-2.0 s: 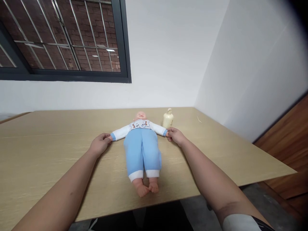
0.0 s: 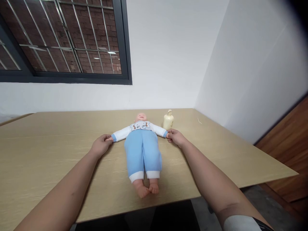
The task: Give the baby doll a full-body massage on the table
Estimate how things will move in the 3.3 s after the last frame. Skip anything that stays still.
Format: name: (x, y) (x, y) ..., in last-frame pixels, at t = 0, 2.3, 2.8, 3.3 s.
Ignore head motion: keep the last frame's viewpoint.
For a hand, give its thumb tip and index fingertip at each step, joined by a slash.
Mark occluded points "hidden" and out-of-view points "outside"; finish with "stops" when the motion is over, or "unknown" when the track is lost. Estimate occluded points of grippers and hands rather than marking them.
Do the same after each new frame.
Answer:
left hand: (113, 139)/(113, 139) (128, 139)/(123, 128) (116, 133)/(117, 131) (119, 133)/(123, 131)

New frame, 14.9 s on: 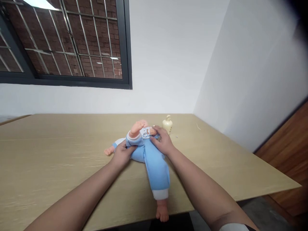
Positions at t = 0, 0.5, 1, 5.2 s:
left hand: (138, 146)/(138, 142) (139, 152)/(143, 145) (138, 167)/(147, 151) (141, 153)/(144, 145)
right hand: (151, 138)/(153, 128) (151, 137)/(150, 131) (170, 130)/(169, 129) (147, 145)/(146, 131)

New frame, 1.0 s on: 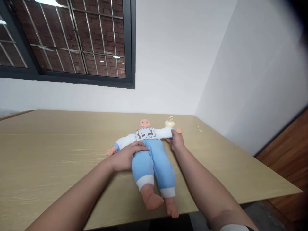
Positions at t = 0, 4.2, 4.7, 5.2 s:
left hand: (141, 166)/(150, 151) (144, 152)/(147, 144) (142, 157)/(147, 147) (142, 154)/(144, 138)
right hand: (172, 130)/(171, 129) (150, 145)/(149, 131) unknown

